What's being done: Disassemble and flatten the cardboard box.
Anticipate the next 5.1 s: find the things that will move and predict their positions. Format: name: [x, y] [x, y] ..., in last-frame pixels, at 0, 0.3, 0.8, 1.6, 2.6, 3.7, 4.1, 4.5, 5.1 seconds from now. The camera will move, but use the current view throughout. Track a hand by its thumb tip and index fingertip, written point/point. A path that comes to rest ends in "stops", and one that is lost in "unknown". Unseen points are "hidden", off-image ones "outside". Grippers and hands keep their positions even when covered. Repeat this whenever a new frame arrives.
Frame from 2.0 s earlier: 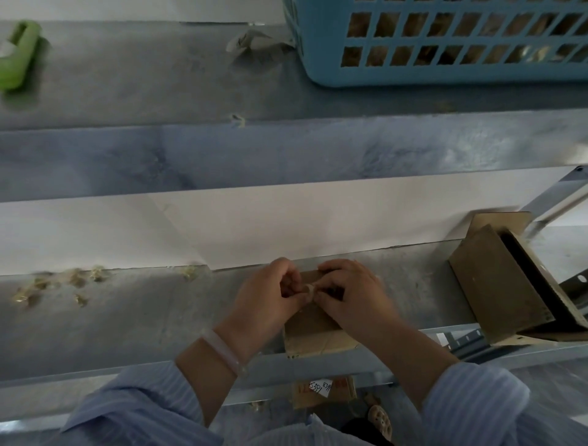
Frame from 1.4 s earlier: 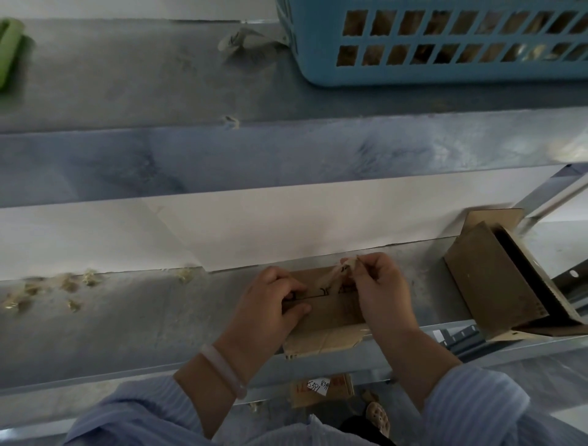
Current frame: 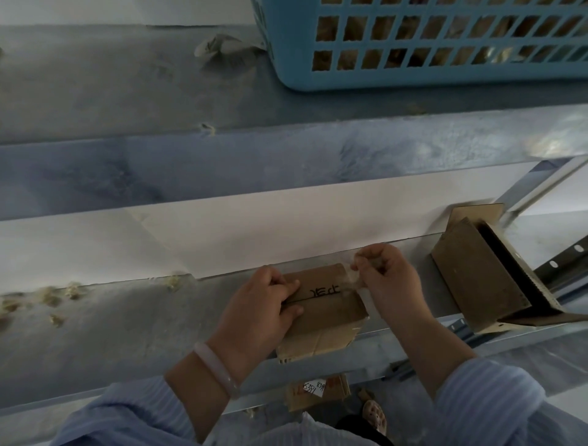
small cardboard box with black print and white label: [320, 311] [317, 311] [324, 311] [329, 310] [330, 314] [332, 317] stops
crumpled strip of clear packing tape: [354, 272] [341, 289] [345, 281] [369, 277] [351, 286] [337, 294] [341, 295] stops
left hand: [304, 303]/[302, 274] [307, 299]/[310, 270] [320, 300]/[314, 275] [322, 298]/[314, 274] [323, 295]/[315, 273] stops
right hand: [358, 259]/[357, 257] [334, 292]/[333, 284] [345, 279]/[349, 282] [403, 261]/[387, 258] [371, 299]/[380, 308] [371, 321]/[368, 318] [366, 309]/[375, 314] [371, 305]/[381, 313] [376, 308]/[379, 323]

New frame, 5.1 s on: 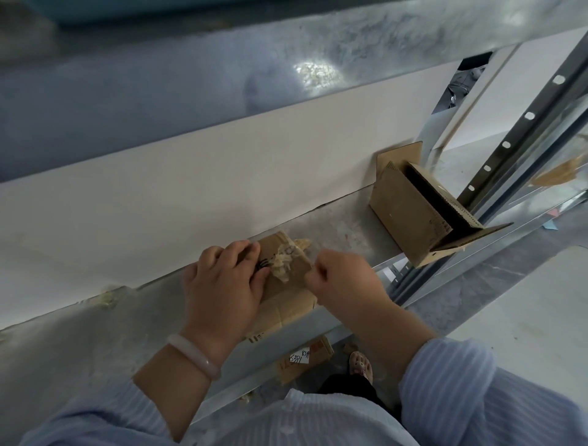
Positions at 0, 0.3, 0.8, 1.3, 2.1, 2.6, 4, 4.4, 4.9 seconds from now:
crumpled strip of clear packing tape: [283, 262] [282, 264] [282, 264] [284, 265] [281, 258] [303, 235] [318, 243] [312, 253] [314, 251]
right hand: [316, 268]/[321, 281] [305, 294]/[307, 299] [310, 290]/[307, 293] [281, 245]/[292, 232] [289, 225]/[287, 229] [300, 244]/[299, 245] [320, 253]/[320, 244] [326, 259]/[308, 255] [320, 256]/[320, 257]

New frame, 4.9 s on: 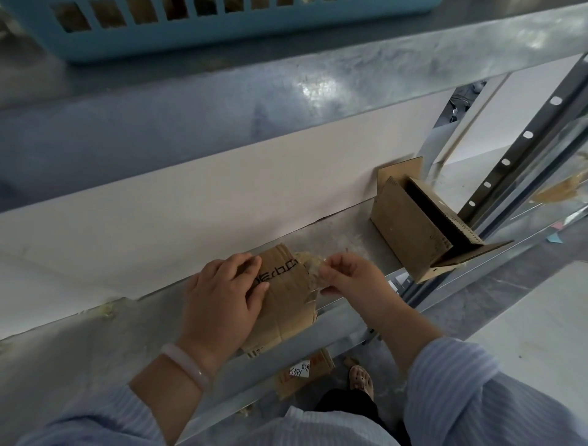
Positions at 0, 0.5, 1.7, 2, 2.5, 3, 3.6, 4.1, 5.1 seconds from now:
crumpled strip of clear packing tape: [314, 266] [318, 273] [316, 283] [320, 289] [326, 295] [331, 297] [330, 278] [322, 280] [334, 283]
right hand: [320, 271]/[320, 272] [330, 278]/[318, 286] [312, 291]/[316, 284] [322, 289]/[319, 292] [332, 293]/[332, 303] [329, 288]/[326, 295] [336, 277]/[337, 255] [316, 296]/[317, 276] [342, 232]/[347, 234]

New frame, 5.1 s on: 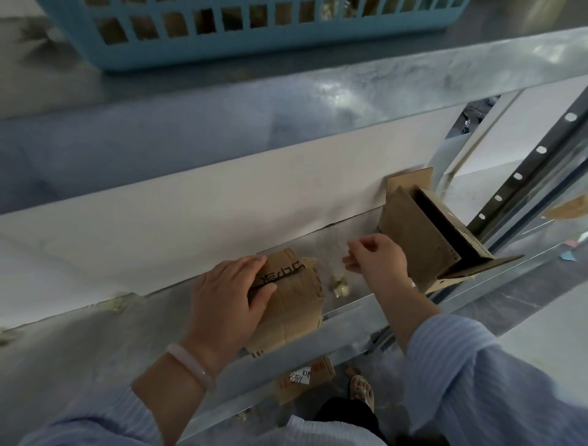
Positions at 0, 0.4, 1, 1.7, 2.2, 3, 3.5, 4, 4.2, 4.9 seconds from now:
small cardboard box with black print and white label: [283, 300] [260, 308] [234, 304] [206, 301] [182, 305] [160, 344] [149, 359] [187, 341] [200, 330] [191, 324]
left hand: [272, 281]/[263, 258] [224, 296]/[215, 269] [210, 303]/[190, 261] [162, 336]/[160, 247] [127, 370]/[166, 290] [142, 355]/[145, 323] [155, 365]/[136, 337] [202, 342]/[183, 322] [213, 329]/[197, 314] [190, 340]/[184, 294]
right hand: [349, 239]/[354, 242] [299, 290]/[301, 276] [281, 285]/[255, 262] [284, 268]/[271, 249] [260, 307]/[244, 261] [210, 342]/[212, 285] [204, 318]/[203, 289] [278, 261]/[278, 246] [250, 273]/[248, 246] [215, 321]/[217, 276]

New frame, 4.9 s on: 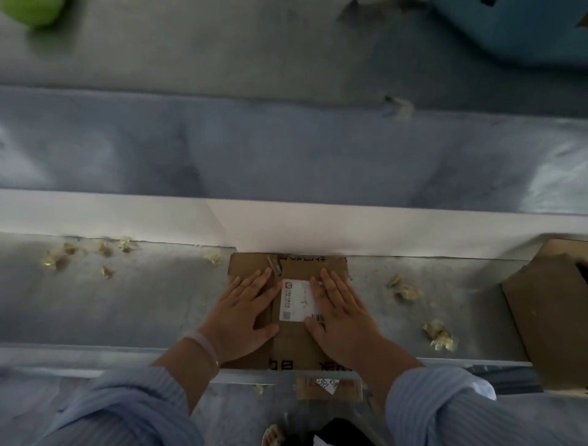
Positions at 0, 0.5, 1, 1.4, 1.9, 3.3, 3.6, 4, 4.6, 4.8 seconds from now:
small cardboard box with black print and white label: [289, 313] [294, 332] [219, 401] outside outside outside outside hidden hidden hidden
left hand: [279, 325]/[282, 275] [260, 343]/[227, 324] [170, 421]/[128, 405] outside outside outside outside outside outside outside
right hand: [308, 317]/[315, 270] [329, 330]/[344, 313] [275, 362]/[295, 345] outside outside outside outside outside unknown

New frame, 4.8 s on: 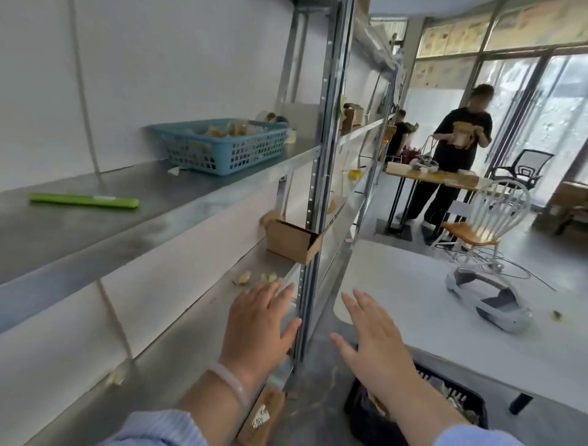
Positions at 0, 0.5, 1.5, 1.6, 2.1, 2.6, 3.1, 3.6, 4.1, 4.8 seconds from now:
plain brown cardboard box with open flaps: [292, 239] [292, 239] [290, 236] [293, 237] [278, 230] [234, 268] [216, 297] [219, 305] stops
left hand: [296, 318]/[291, 289] [303, 272]/[298, 256] [303, 237]/[294, 235] [300, 240]/[294, 237] [278, 238]/[283, 234] [183, 311]/[180, 302] [208, 309]/[209, 311] [212, 339]/[211, 336] [209, 339]/[204, 338] [179, 324]/[182, 319]
right hand: [333, 327]/[347, 284] [318, 264]/[326, 244] [309, 236]/[309, 247] [307, 235]/[308, 251] [294, 238]/[287, 218] [268, 269]/[241, 243] [241, 304]/[222, 291] [235, 312]/[213, 305] stops

